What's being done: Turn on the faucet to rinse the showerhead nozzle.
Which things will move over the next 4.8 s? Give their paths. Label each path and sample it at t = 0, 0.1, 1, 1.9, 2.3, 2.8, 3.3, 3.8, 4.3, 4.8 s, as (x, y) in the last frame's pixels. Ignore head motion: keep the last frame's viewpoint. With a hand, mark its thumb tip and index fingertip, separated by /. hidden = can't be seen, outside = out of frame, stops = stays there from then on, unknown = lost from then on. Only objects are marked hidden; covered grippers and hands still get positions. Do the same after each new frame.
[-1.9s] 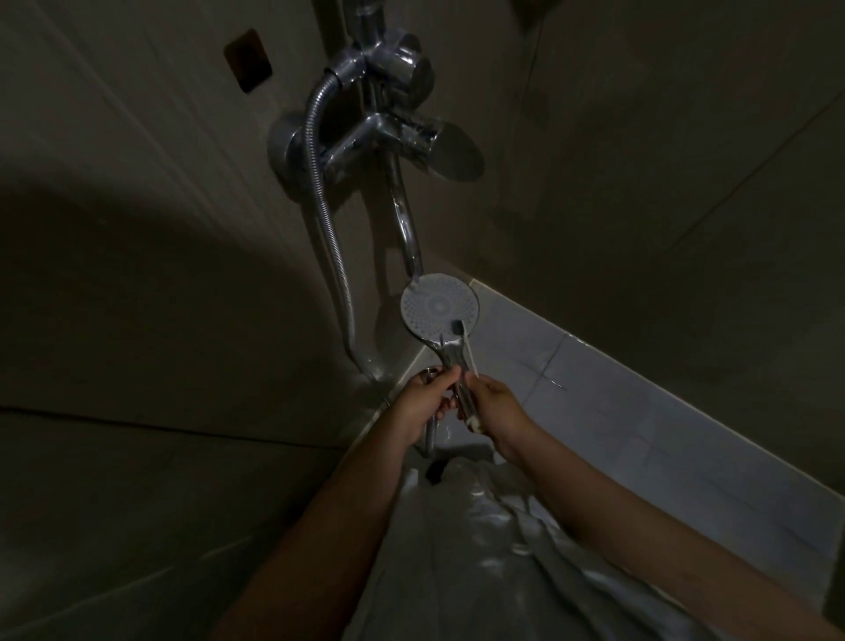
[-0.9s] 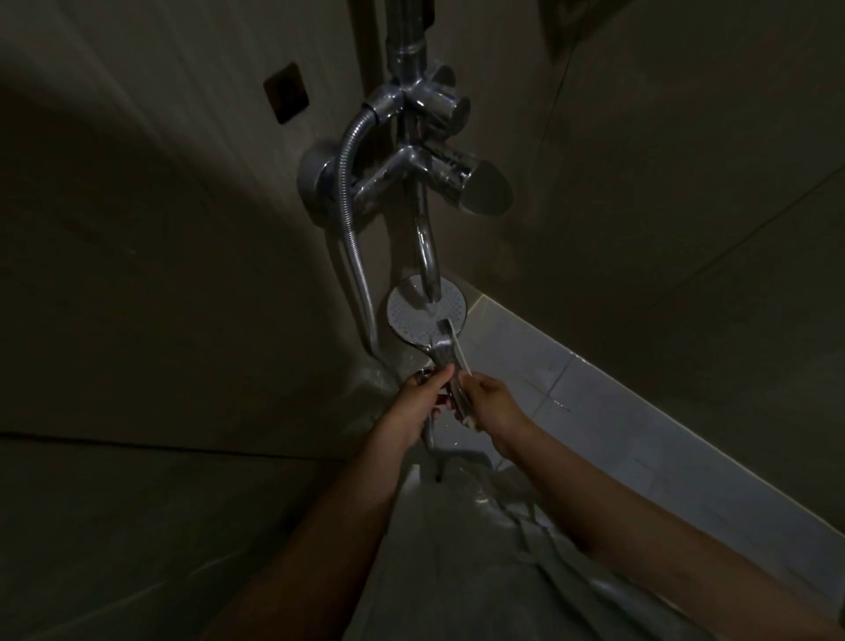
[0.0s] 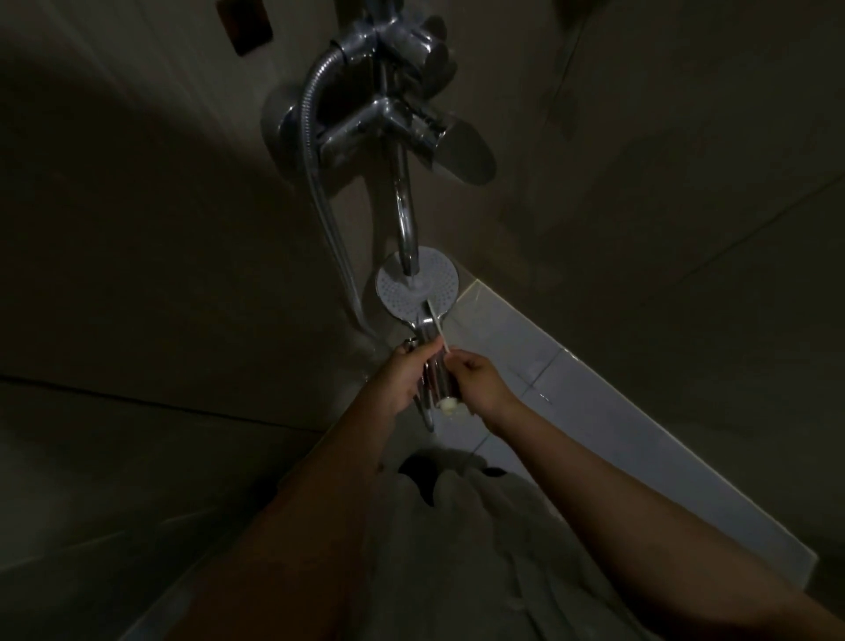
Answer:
round chrome showerhead: (421, 307) (423, 305) (416, 312) (418, 330) (418, 318) (412, 325) (409, 316) (409, 314) (426, 328) (402, 326)
white toothbrush with black bristles: (441, 334) (442, 332) (442, 307) (438, 286) (409, 322) (423, 323) (426, 338) (448, 341) (474, 314) (483, 309)
flexible metal shower hose: (343, 275) (342, 276) (344, 279) (345, 282) stops
left hand: (443, 341)/(449, 350) (446, 338)/(450, 346) (437, 347)/(439, 350) (431, 359)/(432, 365) (428, 362)/(429, 366) (424, 354)/(425, 359) (421, 347)/(422, 354) (421, 344)/(423, 351) (429, 362)/(431, 368) (408, 360)/(411, 363)
right hand: (449, 357)/(436, 369) (453, 353)/(439, 365) (457, 325)/(454, 327) (452, 293)/(445, 296) (430, 327)/(430, 336) (444, 333)/(440, 341) (445, 352)/(440, 361) (468, 356)/(464, 363) (487, 331)/(484, 336) (495, 325)/(490, 326)

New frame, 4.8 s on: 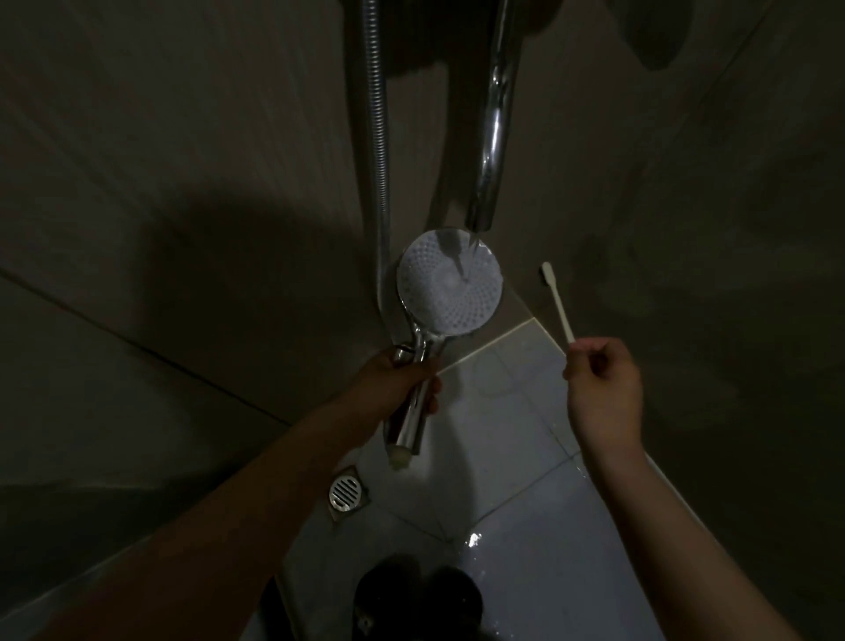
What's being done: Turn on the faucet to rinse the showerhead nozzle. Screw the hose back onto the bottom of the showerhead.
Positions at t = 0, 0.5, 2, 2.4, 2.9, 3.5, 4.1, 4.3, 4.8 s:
round chrome showerhead: (441, 311) (476, 347) (481, 295) (477, 282) (472, 295) (607, 332) outside hidden hidden
white toothbrush with black bristles: (564, 317) (546, 322) outside outside outside outside outside outside hidden
flexible metal shower hose: (383, 238) (384, 236) (385, 211) (377, 213) (375, 221) (366, 241) (415, 255) (585, 417) hidden
left hand: (437, 361)/(439, 366) (469, 400)/(466, 406) (479, 350)/(479, 364) (470, 338)/(469, 348) (462, 350)/(465, 358) (574, 409)/(574, 418) outside unknown
right hand: (576, 345)/(568, 344) (555, 349)/(554, 352) (766, 26)/outside (740, 24)/outside (734, 47)/(755, 10) outside outside outside unknown

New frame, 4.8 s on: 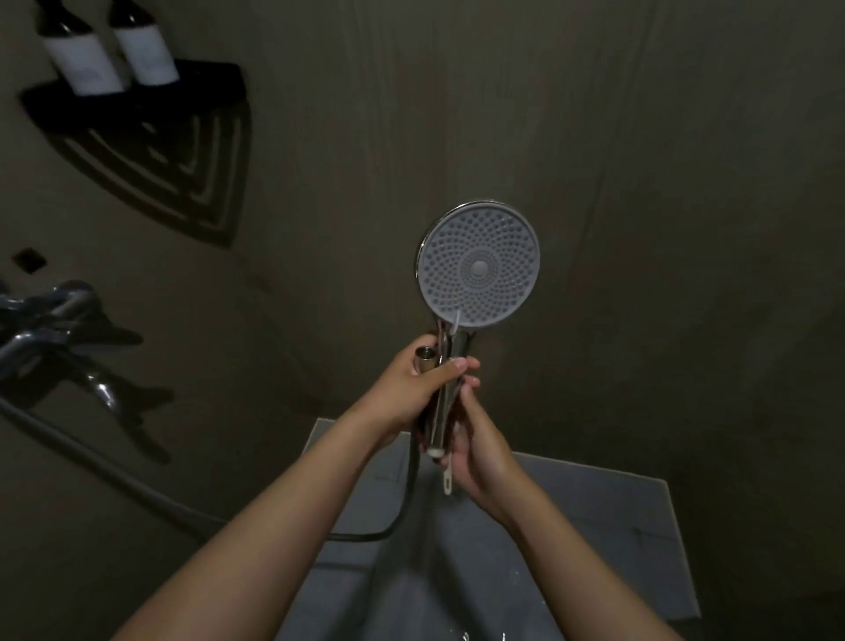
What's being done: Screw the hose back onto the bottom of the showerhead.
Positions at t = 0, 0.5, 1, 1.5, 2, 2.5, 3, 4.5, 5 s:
round chrome showerhead: (470, 297) (521, 325) (611, 354) (720, 420) (713, 459) (756, 476) (732, 490) (788, 513) outside
white toothbrush with black bristles: (448, 476) (519, 483) (622, 494) (756, 549) (747, 592) (807, 624) outside outside outside
flexible metal shower hose: (158, 498) (124, 534) outside outside outside outside outside outside outside
left hand: (464, 359)/(464, 349) (505, 397)/(509, 386) (610, 452)/(614, 458) (718, 531)/(713, 527) (714, 572)/(708, 559) (629, 592)/(633, 574) outside outside outside
right hand: (451, 383)/(423, 386) (451, 456)/(455, 448) (575, 478)/(592, 496) (670, 562)/(706, 558) (662, 611)/(678, 567) (696, 619)/(753, 613) outside/(681, 614) outside/(713, 633) (684, 640)/outside

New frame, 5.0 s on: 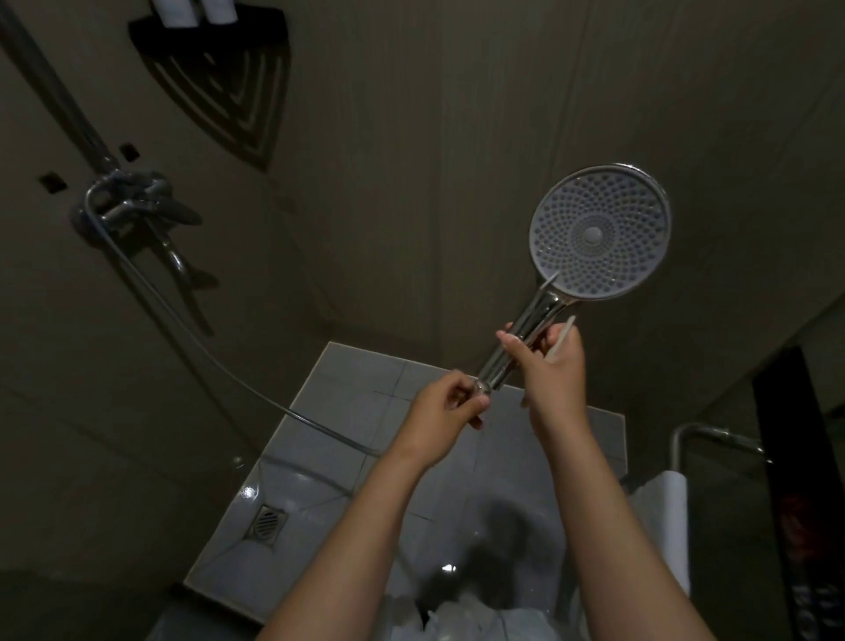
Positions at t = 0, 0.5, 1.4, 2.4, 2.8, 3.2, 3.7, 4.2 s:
round chrome showerhead: (578, 260) (587, 267) (593, 289) (605, 281) (598, 275) (597, 279) (608, 287) (607, 287)
white toothbrush with black bristles: (561, 337) (566, 341) (574, 353) (577, 346) (573, 343) (573, 347) (582, 350) (582, 352)
left hand: (487, 396)/(481, 397) (489, 391)/(477, 390) (482, 385)/(489, 391) (483, 387)/(492, 391) (490, 400)/(477, 389) (493, 392)/(494, 395) (490, 403)/(489, 387) (485, 392)/(500, 396)
right hand: (503, 330)/(540, 335) (509, 334)/(545, 340) (513, 347)/(534, 351) (520, 340)/(536, 331) (512, 336)/(534, 337) (514, 339)/(534, 343) stops

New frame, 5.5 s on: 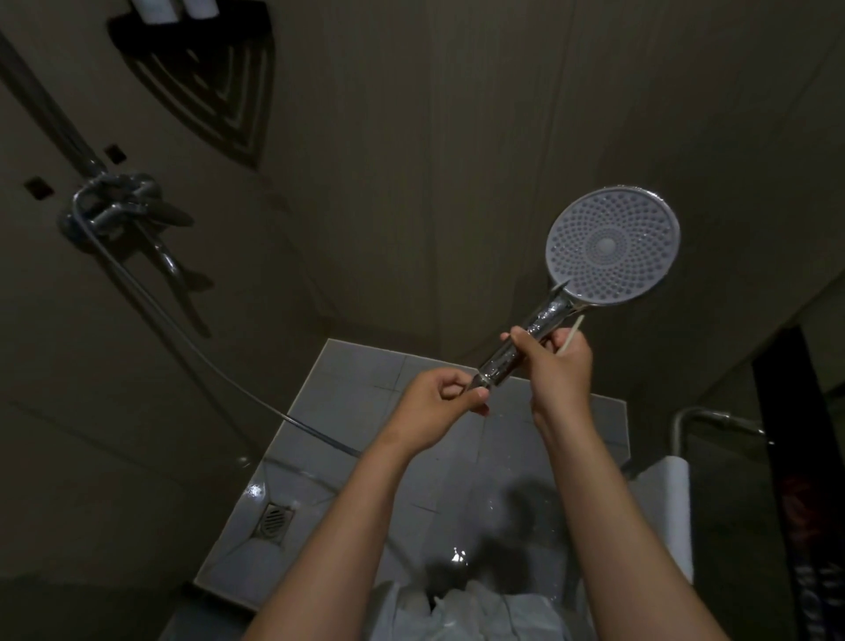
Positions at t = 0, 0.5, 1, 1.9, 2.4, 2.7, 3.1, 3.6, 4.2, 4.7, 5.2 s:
round chrome showerhead: (590, 272) (579, 264) (581, 267) (578, 260) (591, 264) (584, 263) (582, 257) (612, 251) (565, 243) (590, 239) (601, 229)
white toothbrush with black bristles: (569, 336) (563, 334) (562, 334) (557, 330) (563, 332) (560, 335) (557, 330) (574, 322) (544, 325) (568, 319) (570, 317)
flexible metal shower hose: (222, 374) (220, 376) (217, 375) (210, 373) (214, 381) (209, 371) (210, 373) (218, 382) (209, 373) (213, 398) (216, 369)
left hand: (487, 393)/(486, 395) (482, 385)/(490, 389) (479, 399)/(482, 397) (469, 383)/(477, 406) (481, 395)/(470, 386) (471, 381)/(488, 390) (468, 382)/(482, 397) (482, 368)/(471, 361) (477, 386)/(489, 403) (492, 374)/(475, 376) (488, 382)/(503, 406)
right hand: (512, 329)/(536, 322) (500, 328)/(520, 333) (503, 331)/(521, 325) (501, 326)/(517, 313) (504, 325)/(527, 309) (502, 328)/(522, 313) (499, 325)/(514, 312) (510, 311)/(529, 317) (487, 326)/(503, 312) (497, 313)/(526, 315) (511, 307)/(522, 292)

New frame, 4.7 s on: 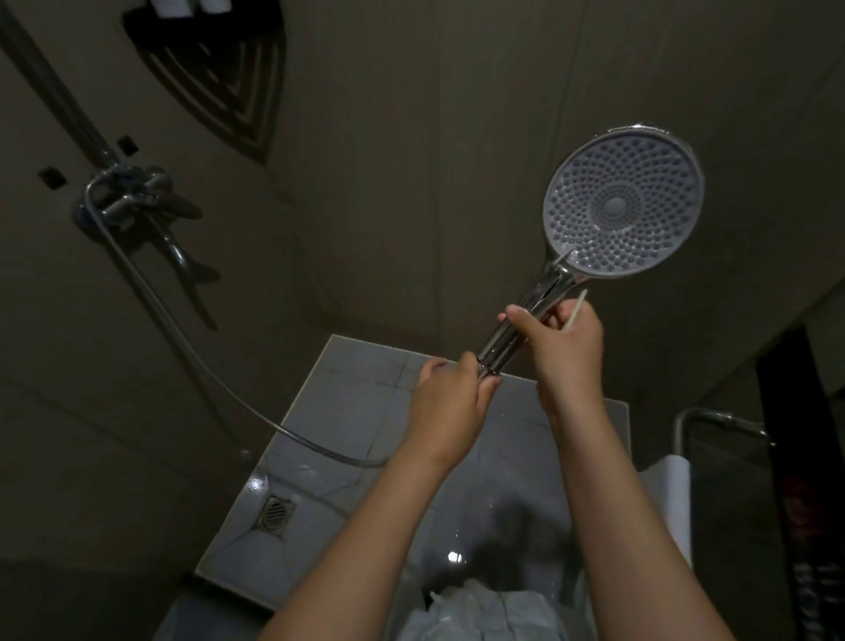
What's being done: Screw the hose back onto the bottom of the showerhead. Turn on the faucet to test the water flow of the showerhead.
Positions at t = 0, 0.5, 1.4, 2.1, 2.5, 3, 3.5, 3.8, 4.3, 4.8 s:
round chrome showerhead: (597, 235) (608, 225) (589, 218) (568, 217) (574, 217) (521, 190) (481, 154) (388, 129) (243, 111) (186, 113)
white toothbrush with black bristles: (573, 315) (575, 312) (573, 302) (557, 298) (559, 303) (509, 297) (496, 270) (424, 233) (281, 174) (231, 160)
flexible metal shower hose: (222, 385) (226, 355) (234, 355) (215, 390) (229, 361) (220, 369) (218, 352) (192, 308) (144, 294) (163, 271)
left hand: (496, 368)/(479, 370) (493, 375)/(506, 398) (497, 380)/(507, 393) (496, 375)/(480, 390) (505, 371)/(480, 371) (471, 338)/(468, 335) (472, 290)/(471, 304) (405, 263)/(416, 255) (269, 199)/(282, 198) (147, 178)/(172, 184)
right hand: (502, 307)/(531, 310) (516, 301)/(528, 287) (507, 301)/(536, 283) (486, 294)/(531, 306) (485, 296)/(533, 307) (462, 294)/(451, 291) (460, 263)/(448, 272) (389, 237)/(394, 246) (256, 187)/(264, 189) (210, 172)/(218, 170)

